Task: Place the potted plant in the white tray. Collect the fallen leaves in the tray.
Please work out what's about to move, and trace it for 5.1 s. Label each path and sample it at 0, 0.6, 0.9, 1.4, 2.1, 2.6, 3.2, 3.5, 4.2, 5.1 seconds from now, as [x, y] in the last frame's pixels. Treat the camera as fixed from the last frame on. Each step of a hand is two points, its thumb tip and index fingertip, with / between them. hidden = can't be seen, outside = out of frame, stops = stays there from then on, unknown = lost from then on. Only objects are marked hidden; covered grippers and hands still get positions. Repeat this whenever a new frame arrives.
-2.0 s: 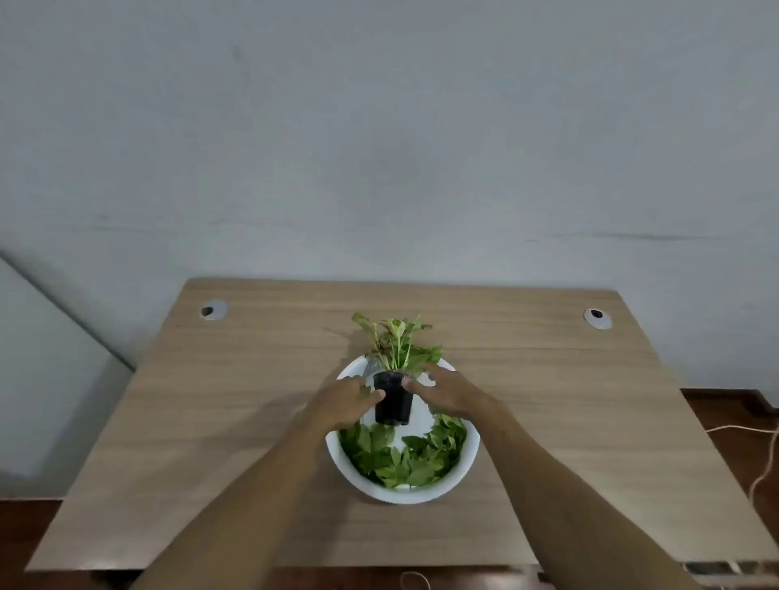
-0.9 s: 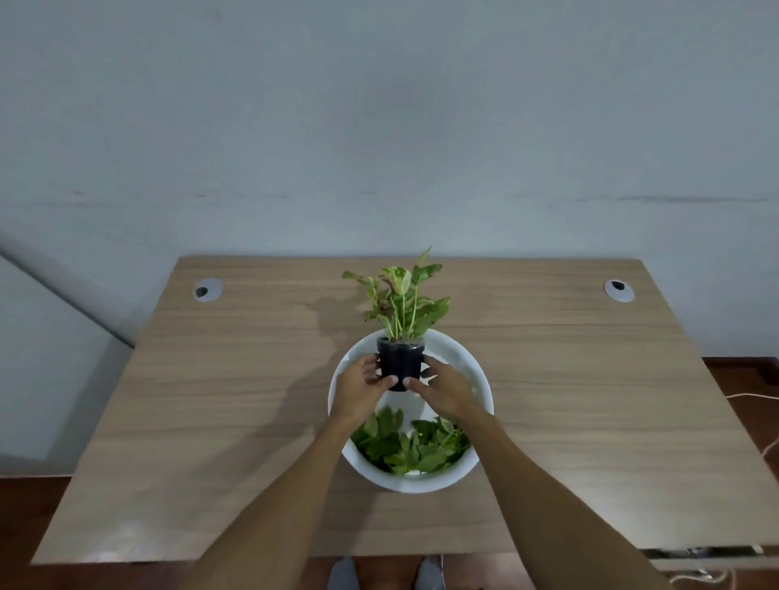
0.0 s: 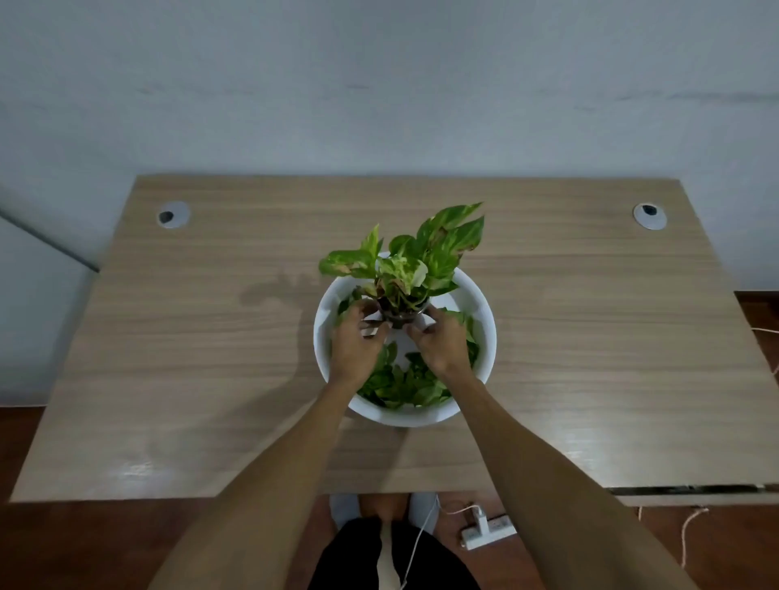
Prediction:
large bunch of loose green leaves: [404, 382] [398, 379] [398, 378] [396, 384] [398, 381] [406, 388] [403, 392] [400, 390] [402, 390] [399, 398]
left hand: [388, 322]/[381, 305] [348, 318]/[356, 305] [350, 333]/[364, 303] [345, 351]/[353, 355] [348, 354]/[357, 309] [354, 387]/[365, 372] [363, 403]/[378, 374] [346, 380]/[361, 342] [347, 387]/[366, 349] [385, 396]/[395, 397]
right hand: [407, 327]/[411, 307] [450, 338]/[444, 319] [434, 344]/[439, 315] [438, 372]/[438, 370] [440, 371]/[434, 341] [435, 382]/[432, 346] [428, 395]/[416, 378] [435, 363]/[425, 345] [439, 361]/[428, 347] [406, 383]/[408, 398]

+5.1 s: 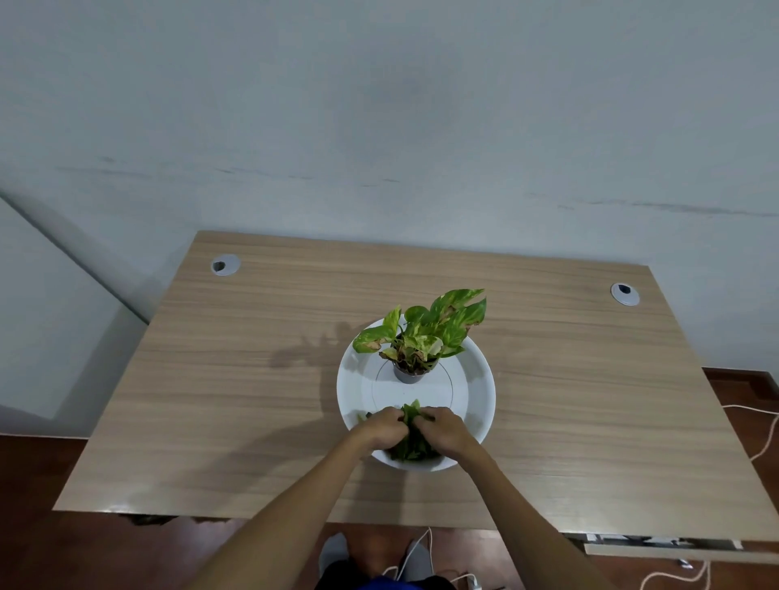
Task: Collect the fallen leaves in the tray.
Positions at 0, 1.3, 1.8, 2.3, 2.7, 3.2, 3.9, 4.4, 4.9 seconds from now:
large bunch of loose green leaves: [413, 434] [411, 433] [412, 416] [409, 409] [408, 416] [406, 415] [350, 407] [254, 399] [165, 392]
left hand: [400, 431]/[408, 434] [398, 439]/[402, 429] [409, 423]/[402, 413] [405, 418]/[400, 409] [410, 425]/[403, 416] [409, 429]/[404, 418] [311, 434]/[314, 421] [175, 434]/[182, 421] [72, 402]/[80, 400]
right hand: [418, 422]/[419, 436] [424, 441]/[412, 433] [425, 424]/[415, 419] [425, 418]/[414, 412] [429, 427]/[416, 420] [426, 427]/[414, 419] [326, 432]/[317, 427] [194, 428]/[190, 424] [94, 396]/[88, 392]

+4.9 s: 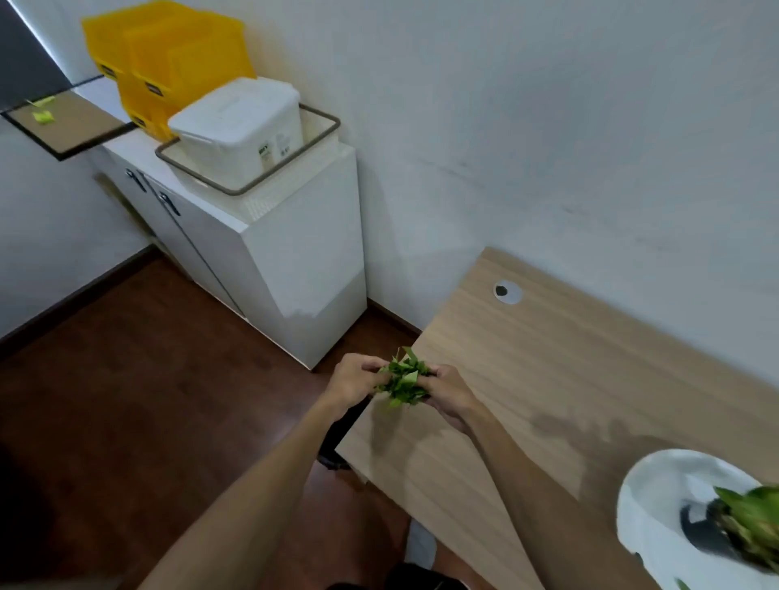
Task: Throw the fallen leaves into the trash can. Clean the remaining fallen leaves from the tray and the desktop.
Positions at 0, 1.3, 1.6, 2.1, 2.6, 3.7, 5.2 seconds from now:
large bunch of loose green leaves: [404, 378] [352, 436] [356, 442] [352, 437] [353, 438] [353, 438] hidden
left hand: [395, 379]/[394, 377] [325, 404]/[331, 400] [331, 410]/[337, 407] [329, 407]/[331, 408] [329, 408]/[329, 407] [351, 284]/[359, 293] [632, 525]/[629, 521]
right hand: [407, 380]/[400, 372] [340, 403]/[339, 405] [347, 407]/[348, 409] [352, 404]/[355, 407] [350, 400]/[355, 409] [393, 278]/[402, 290] outside

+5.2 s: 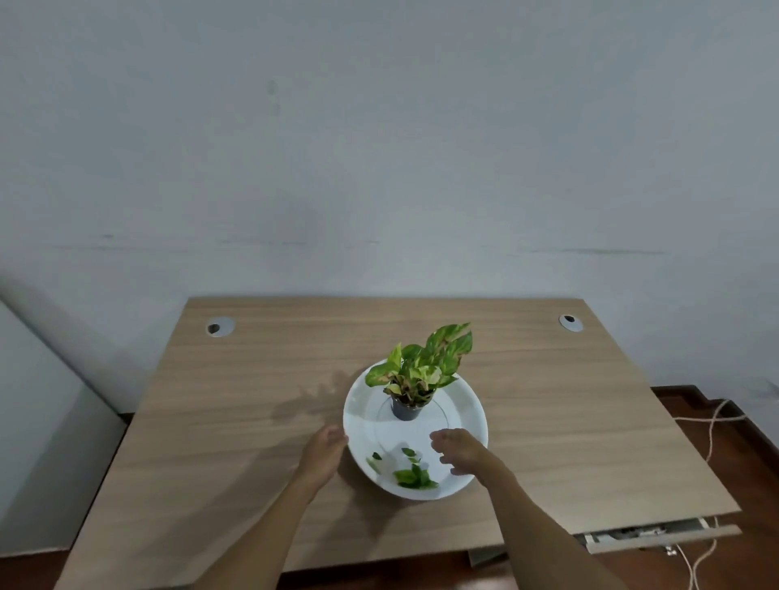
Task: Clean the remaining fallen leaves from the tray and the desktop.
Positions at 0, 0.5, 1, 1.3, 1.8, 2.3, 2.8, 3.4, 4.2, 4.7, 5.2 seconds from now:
small bunch of loose green leaves: [414, 477] [414, 477] [410, 477] [404, 477] [394, 477] [396, 477] [434, 477] [434, 477] [416, 480] [429, 480] [409, 435]
left hand: [347, 436]/[349, 435] [365, 456]/[362, 450] [366, 461]/[366, 461] [367, 463]/[365, 461] [367, 463]/[361, 460] [367, 464]/[358, 465] [373, 468]/[362, 467] [376, 466]/[368, 465] [372, 462]/[369, 462] [370, 462]/[365, 463] [342, 438]/[358, 438]
right hand: [435, 443]/[430, 446] [429, 446]/[411, 442] [444, 478]/[428, 473] [404, 477]/[379, 452] [427, 484]/[404, 481] [425, 484]/[394, 474] [460, 457]/[455, 451] [448, 465]/[422, 454] [430, 473]/[394, 470] [428, 473]/[414, 479] [402, 434]/[390, 433]

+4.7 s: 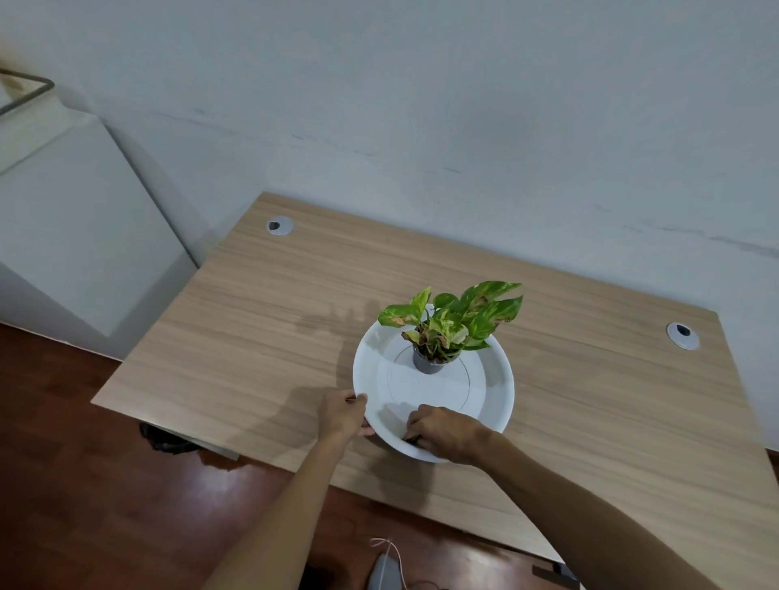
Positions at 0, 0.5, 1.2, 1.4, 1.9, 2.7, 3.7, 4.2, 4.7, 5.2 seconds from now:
small bunch of loose green leaves: [413, 440] [399, 386] [364, 394] [357, 396] [354, 415] [358, 418] [352, 422] [349, 421] stops
left hand: [365, 399]/[362, 397] [339, 364]/[356, 371] [363, 368]/[383, 349] [362, 371]/[381, 352] [354, 388]/[376, 372] [357, 392]/[379, 377] [346, 393]/[369, 380] stops
right hand: [421, 433]/[406, 433] [402, 384]/[390, 378] [371, 396]/[350, 390] [367, 391]/[350, 381] [430, 428]/[425, 422] [409, 432]/[397, 436] [365, 404]/[350, 405] [400, 399]/[389, 389] [393, 415]/[387, 417] [372, 402]/[372, 402]

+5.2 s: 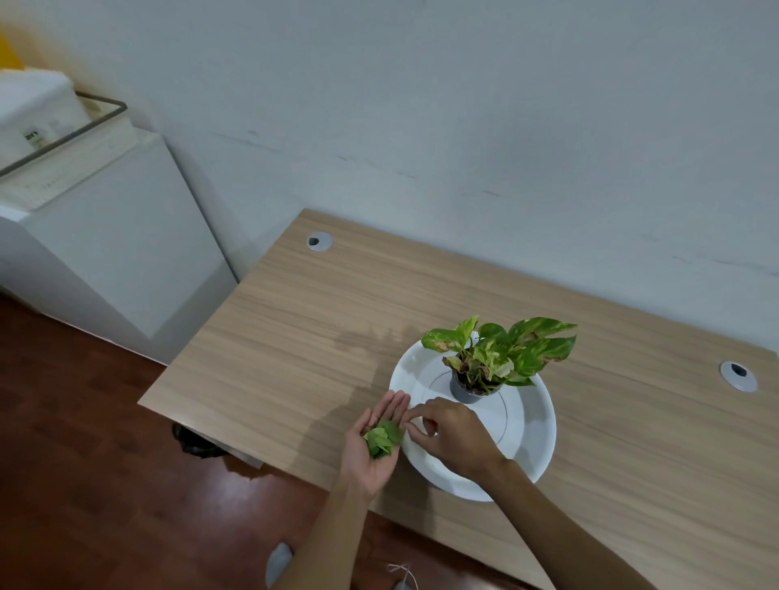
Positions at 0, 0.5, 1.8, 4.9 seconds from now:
small bunch of loose green leaves: [382, 438] [379, 441] [162, 385] [173, 385]
left hand: [376, 413]/[397, 399] [373, 413]/[399, 399] [159, 357]/[187, 347] [158, 379]/[169, 390]
right hand: [407, 425]/[406, 424] [392, 429]/[375, 417] [221, 370]/[238, 343] [205, 347]/[230, 319]

